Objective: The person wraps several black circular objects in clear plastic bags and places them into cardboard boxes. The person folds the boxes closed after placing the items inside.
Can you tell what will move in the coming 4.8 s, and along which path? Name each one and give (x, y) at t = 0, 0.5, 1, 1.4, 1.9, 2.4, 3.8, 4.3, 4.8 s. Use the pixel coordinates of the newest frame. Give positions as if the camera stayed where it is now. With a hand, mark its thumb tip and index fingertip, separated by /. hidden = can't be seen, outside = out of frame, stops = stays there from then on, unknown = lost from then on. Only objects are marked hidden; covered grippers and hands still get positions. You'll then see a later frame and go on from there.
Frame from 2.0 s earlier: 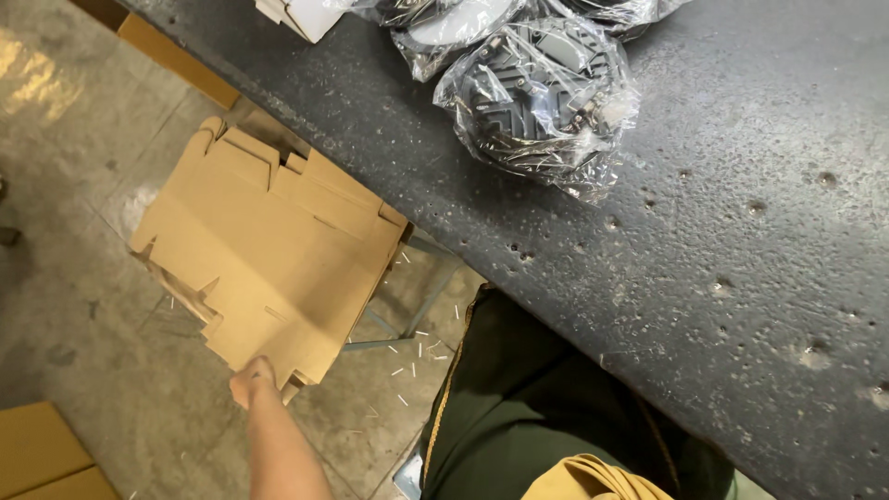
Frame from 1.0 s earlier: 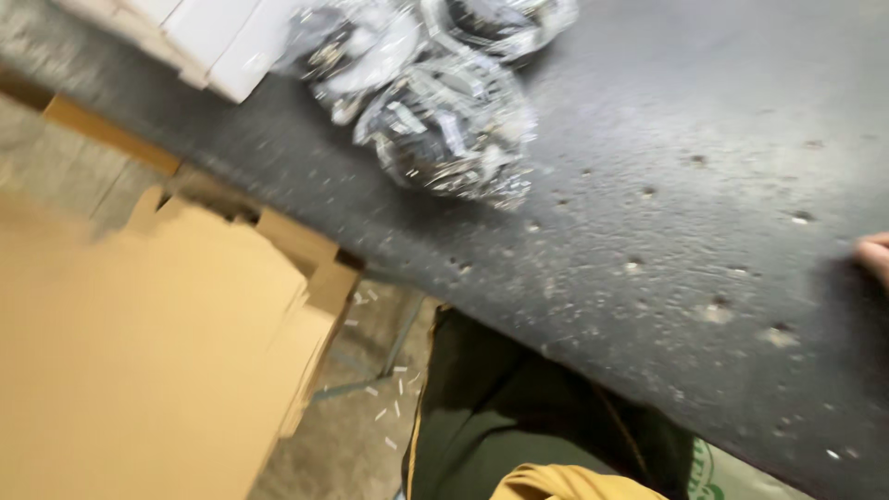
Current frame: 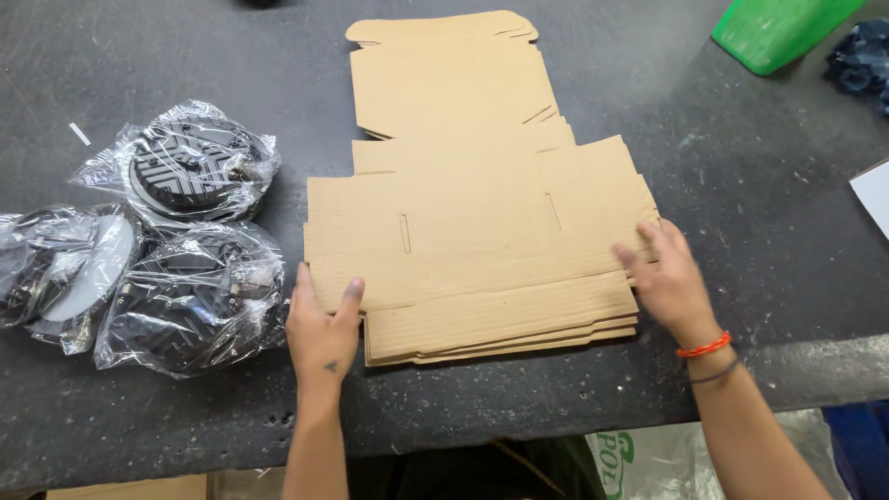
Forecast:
white and brown cardboard box: (475, 222) (476, 235) (486, 245) (481, 245) (482, 250) (470, 265) (502, 249) (481, 250) (462, 261)
left hand: (358, 283)/(303, 262) (363, 320)/(335, 297) (355, 313)/(349, 301) (491, 283)/(476, 229) (424, 291)/(386, 240) (388, 323)/(367, 278) (433, 324)/(431, 262) (397, 222)/(378, 193) (576, 345)/(531, 337)
right hand: (624, 250)/(647, 223) (638, 266)/(671, 236) (651, 287)/(648, 269) (562, 287)/(545, 227) (510, 351)/(507, 328) (379, 171)/(380, 176) (430, 236)/(422, 229) (553, 225)/(564, 218) (540, 215)/(550, 204)

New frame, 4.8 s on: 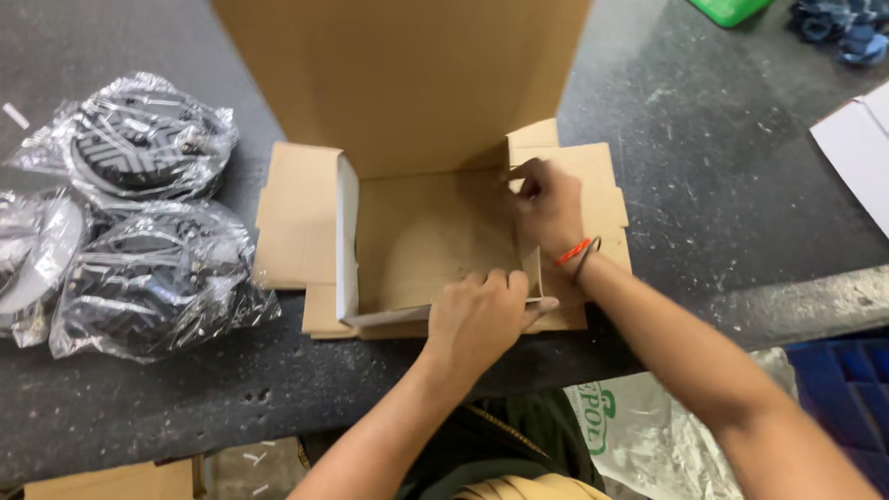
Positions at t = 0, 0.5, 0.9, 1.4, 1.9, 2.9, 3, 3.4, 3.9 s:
white and brown cardboard box: (433, 229) (430, 222) (411, 226) (435, 216) (437, 211) (434, 212) (435, 212) (421, 216) (404, 214)
round black light in plastic bag: (156, 285) (156, 285) (156, 285) (156, 285) (170, 251) (158, 281) (160, 320) (269, 261) (411, 234)
left hand: (549, 305)/(505, 300) (554, 301)/(511, 290) (551, 258)/(497, 214) (342, 304)/(306, 240) (212, 250)/(142, 220) (262, 346)/(179, 289) (223, 363)/(174, 334) (319, 332)/(272, 328) (196, 168)/(113, 98)
right hand: (511, 180)/(521, 169) (569, 134)/(564, 122) (471, 169)/(482, 132) (494, 185)/(516, 156) (510, 173)/(509, 178) (515, 176)/(514, 182) (513, 177)/(512, 182) (498, 192)/(499, 185) (702, 56)/(675, 30)

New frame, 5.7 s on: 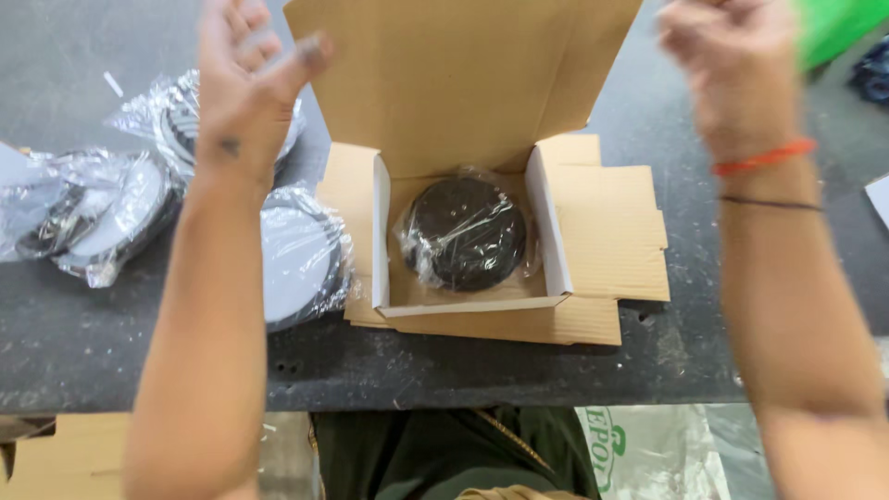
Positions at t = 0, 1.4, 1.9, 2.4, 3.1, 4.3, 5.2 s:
white and brown cardboard box: (463, 208) (467, 254) (467, 135) (456, 120) (458, 149) hidden hidden
white and brown cardboard box: (486, 236) (486, 236) (486, 236) (486, 236) (486, 236) (486, 236) (467, 214)
right hand: (689, 36)/(709, 27) (593, 348)/(583, 294) (633, 124)/(620, 87) (582, 81)/(619, 82) (501, 218)/(510, 137) outside (671, 252)/(679, 219)

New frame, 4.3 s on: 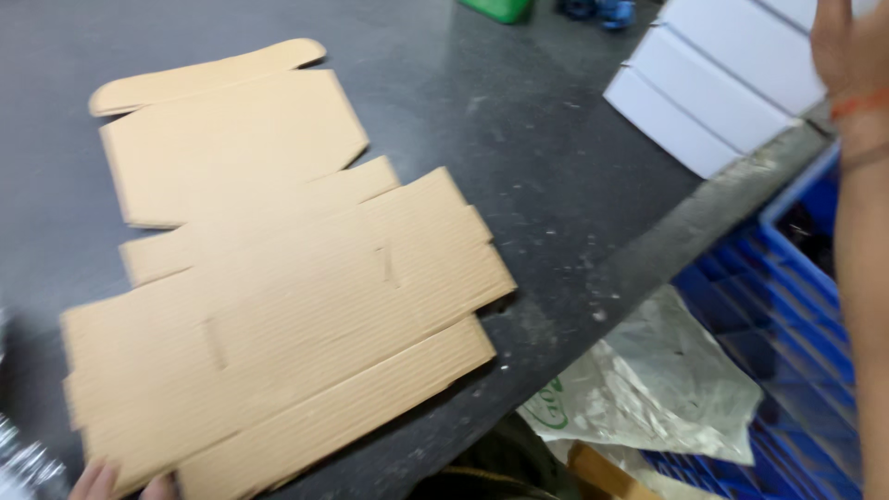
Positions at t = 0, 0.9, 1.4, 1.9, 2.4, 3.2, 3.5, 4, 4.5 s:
white and brown cardboard box: (299, 299) (276, 316) (317, 290) (314, 303) (297, 314) (333, 325) (323, 299) (339, 302) (331, 314)
left hand: (185, 441)/(110, 421) outside (201, 455)/(187, 429) (321, 342)/(264, 310) (268, 391)/(210, 361) (253, 428)/(216, 394) (237, 408)/(193, 369) (265, 355)/(205, 325) (271, 320)/(214, 290)
right hand: (788, 18)/(788, 28) (499, 225)/(491, 190) (522, 218)/(503, 205) (404, 281)/(381, 229) (374, 386)/(372, 371) (201, 240)/(231, 247) (232, 313)/(254, 296) (324, 278)/(331, 277) (407, 219)/(420, 187)

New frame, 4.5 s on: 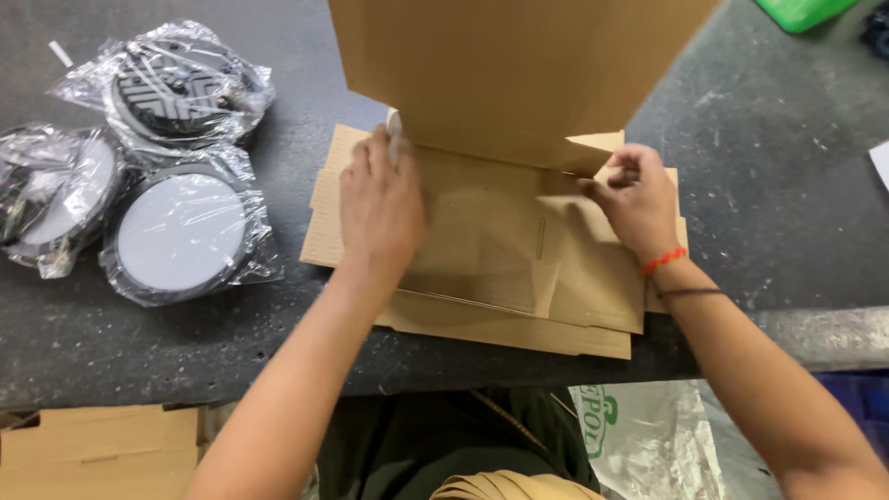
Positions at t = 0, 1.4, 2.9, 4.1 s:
white and brown cardboard box: (479, 222) (444, 203) (457, 189) (467, 207)
left hand: (431, 201)/(407, 153) (573, 262)/(528, 240) (352, 35)/(338, 12) (365, 277)/(339, 296)
right hand: (576, 181)/(605, 158) (517, 176)/(540, 143) outside (613, 268)/(607, 250)

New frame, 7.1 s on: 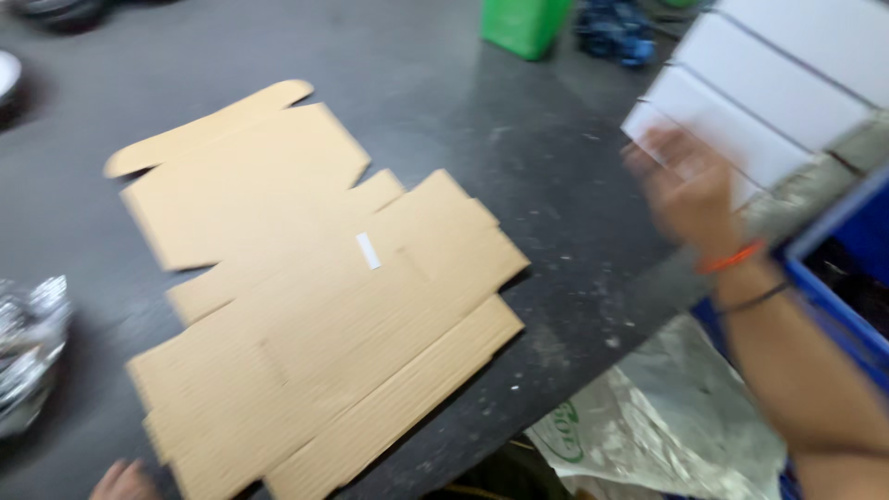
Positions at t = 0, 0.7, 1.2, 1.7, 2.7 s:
white and brown cardboard box: (333, 312) (335, 319) (336, 305) (337, 312) (372, 355)
left hand: (162, 459)/(121, 458) outside (299, 367)/(251, 327) (275, 371)/(274, 338) (286, 458)/(266, 427)
right hand: (637, 154)/(648, 138) (531, 251)/(519, 240) (442, 299)/(413, 256) (411, 417)/(391, 361) (255, 271)/(286, 276)

